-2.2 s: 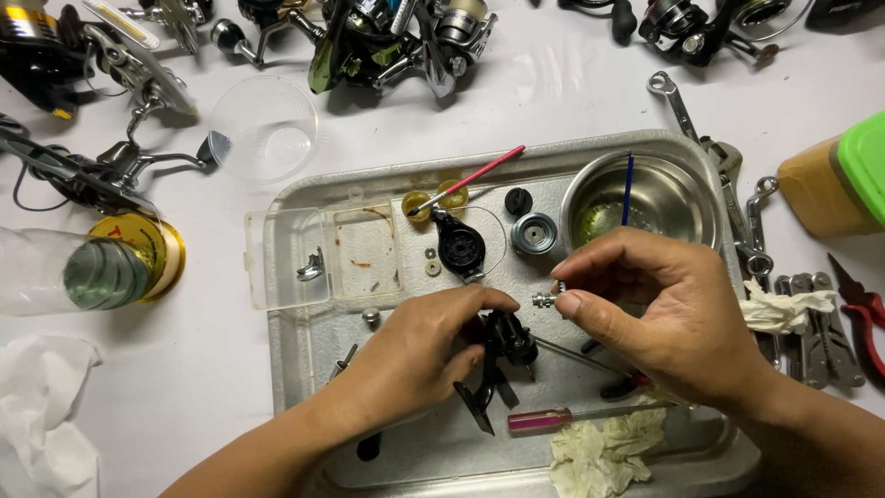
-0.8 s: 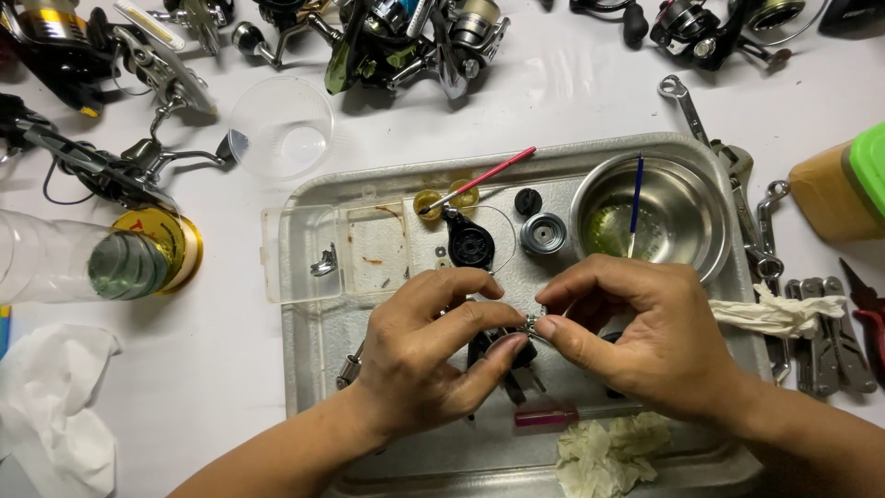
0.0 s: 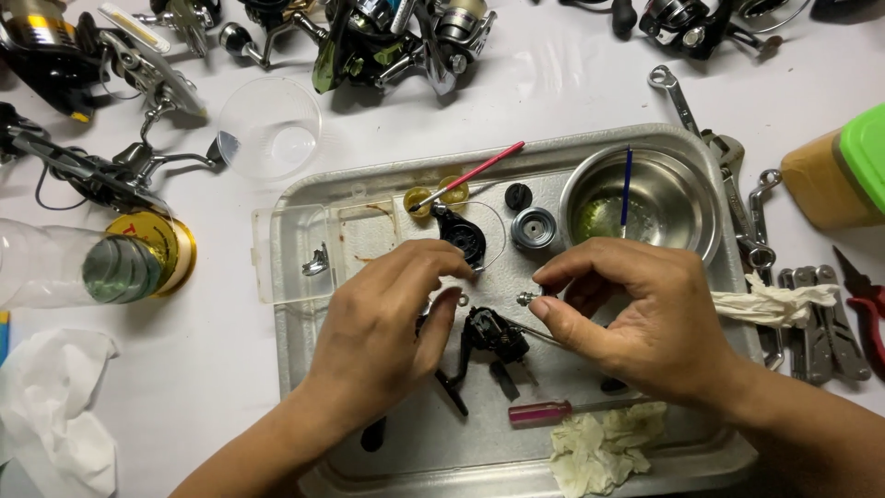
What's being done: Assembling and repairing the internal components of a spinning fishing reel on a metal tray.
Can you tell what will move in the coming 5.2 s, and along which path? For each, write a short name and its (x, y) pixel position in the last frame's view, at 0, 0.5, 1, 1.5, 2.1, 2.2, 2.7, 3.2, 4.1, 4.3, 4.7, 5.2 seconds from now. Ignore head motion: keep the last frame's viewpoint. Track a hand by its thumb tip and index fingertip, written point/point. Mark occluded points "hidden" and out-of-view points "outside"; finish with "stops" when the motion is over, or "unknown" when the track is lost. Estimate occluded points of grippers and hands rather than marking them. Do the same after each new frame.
black spinning reel body with shaft: (494, 335) (497, 334) (515, 356) (536, 310) (548, 301) (548, 303) (555, 311) (546, 322) (527, 282) (512, 272) (510, 277) (512, 285)
silver drive gear: (531, 297) (538, 306) (543, 309) (566, 300) (563, 302) (563, 305) (566, 307) (569, 311) (548, 282) (534, 285) (530, 294) (533, 302)
left hand: (448, 292)/(465, 280) (483, 399)/(441, 385) (473, 371)/(450, 374) (456, 263)/(474, 269) (507, 252)/(494, 269) (499, 244)/(491, 266) (511, 243)/(506, 266) (539, 240)/(552, 235) (515, 319)/(514, 260) (496, 294)/(494, 259) (493, 296)/(494, 265) (495, 298)/(495, 281)
right hand: (535, 306)/(540, 281) (534, 320)/(538, 297) (543, 320)/(541, 298) (571, 325)/(566, 296) (555, 320)/(572, 303) (560, 325)/(572, 305) (566, 334)/(571, 313) (564, 336)/(591, 313) (556, 303)/(575, 285) (547, 308)/(548, 287) (540, 304)/(545, 264) (536, 313)/(541, 288)

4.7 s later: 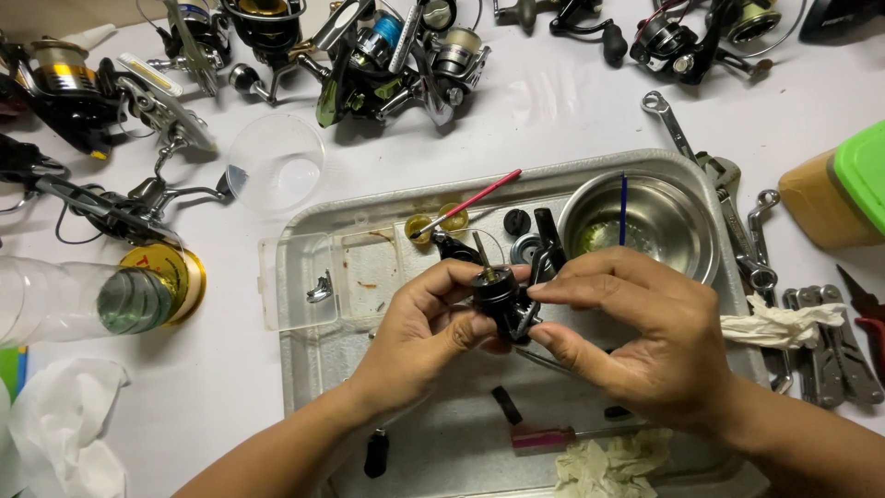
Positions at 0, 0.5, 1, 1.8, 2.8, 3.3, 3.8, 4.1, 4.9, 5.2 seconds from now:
black spinning reel body with shaft: (505, 303) (507, 311) (508, 314) (504, 311) (508, 311) (508, 316) (508, 321) (511, 331) stops
silver drive gear: (526, 320) (527, 328) (532, 328) (542, 326) (532, 329) (529, 336) (532, 341) (534, 350) stops
left hand: (490, 320)/(491, 289) (492, 323)/(493, 305) (493, 326)/(493, 308) (486, 321)/(481, 300) (489, 316)/(481, 309) (490, 324)/(480, 314) (493, 336)/(477, 313) (498, 348)/(481, 319) stops
right hand: (535, 329)/(539, 290) (530, 338)/(535, 313) (536, 338)/(536, 315) (556, 333)/(551, 304) (539, 335)/(540, 306) (537, 342)/(542, 315) (542, 348)/(546, 319) (543, 361)/(556, 340) stops

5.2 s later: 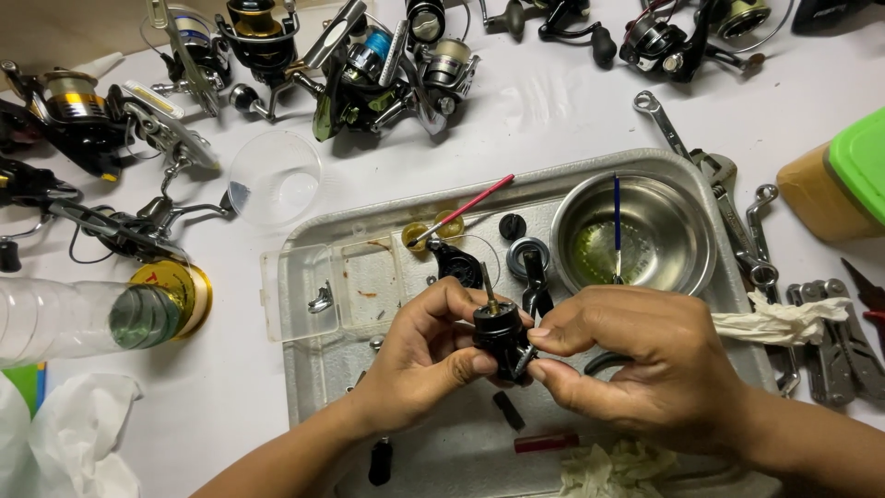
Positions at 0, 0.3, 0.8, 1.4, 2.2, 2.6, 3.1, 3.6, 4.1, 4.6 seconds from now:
black spinning reel body with shaft: (503, 342) (504, 345) (500, 337) (495, 325) (496, 332) (493, 316) (505, 329) stops
silver drive gear: (523, 360) (522, 366) (520, 359) (520, 340) (520, 341) (516, 326) (532, 342) (537, 337) (531, 336) (542, 329)
left hand: (490, 357)/(470, 328) (491, 363)/(471, 335) (487, 355)/(471, 330) (481, 347)/(468, 322) (490, 359)/(469, 332) (483, 334)/(469, 314) (492, 344)/(480, 325) (487, 342)/(472, 321) stops
right hand: (532, 369)/(550, 351) (531, 376)/(551, 361) (531, 371)/(533, 352) (529, 347)/(528, 322) (530, 350)/(537, 339) (525, 329)/(529, 308) (521, 357)/(534, 327) (532, 350)/(545, 321) (526, 356)/(541, 320) (540, 349)/(549, 318)

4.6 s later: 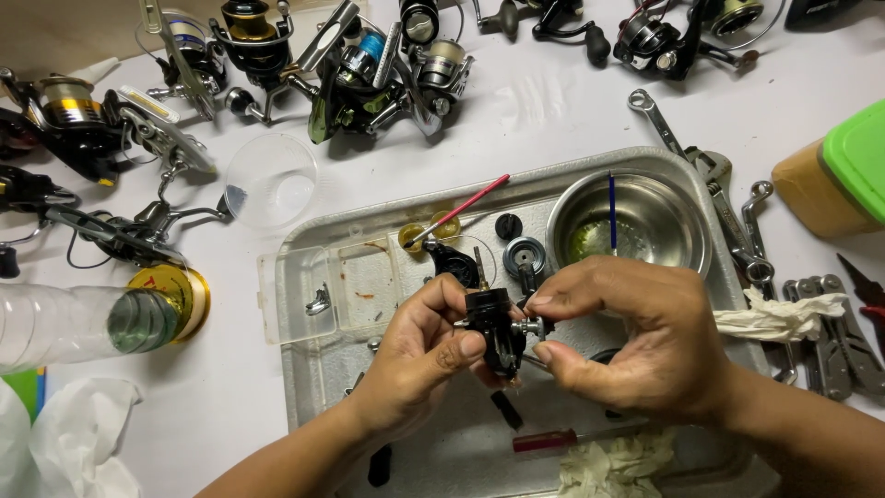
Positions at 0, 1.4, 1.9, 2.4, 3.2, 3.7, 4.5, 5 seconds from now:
black spinning reel body with shaft: (494, 329) (487, 343) (493, 337) (498, 342) (502, 349) (482, 332) (492, 335) (494, 338)
silver drive gear: (535, 328) (546, 335) (529, 355) (520, 362) (522, 368) (528, 353) stops
left hand: (480, 341)/(469, 322) (465, 348)/(467, 327) (473, 342)/(481, 332) (477, 349)/(477, 337) (485, 361)/(475, 338) (468, 341)/(460, 313) (510, 371)/(504, 336) (510, 370)/(502, 353)
right hand: (534, 347)/(543, 316) (556, 346)/(555, 322) (527, 382)/(547, 343) (520, 388)/(539, 351) (521, 392)/(544, 358) (539, 374)/(544, 343) (542, 353)/(534, 327) (538, 358)/(534, 335)

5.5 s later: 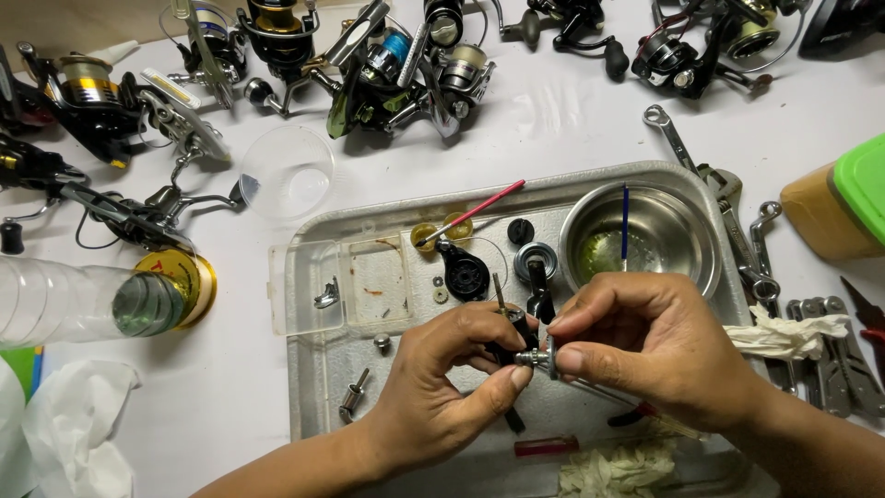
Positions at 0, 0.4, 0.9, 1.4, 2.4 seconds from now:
black spinning reel body with shaft: (510, 338) (510, 336) (510, 337) (517, 345) (476, 303)
silver drive gear: (543, 358) (545, 355) (543, 355) (557, 338) (555, 356)
left hand: (523, 369)/(519, 353) (524, 368)/(519, 346) (525, 366)/(521, 347) (503, 353)/(507, 330) (456, 314)/(452, 293)
right hand: (559, 364)/(559, 339) (563, 363)/(562, 338) (560, 362)/(561, 340) (576, 348)/(575, 326) (577, 372)/(555, 359)

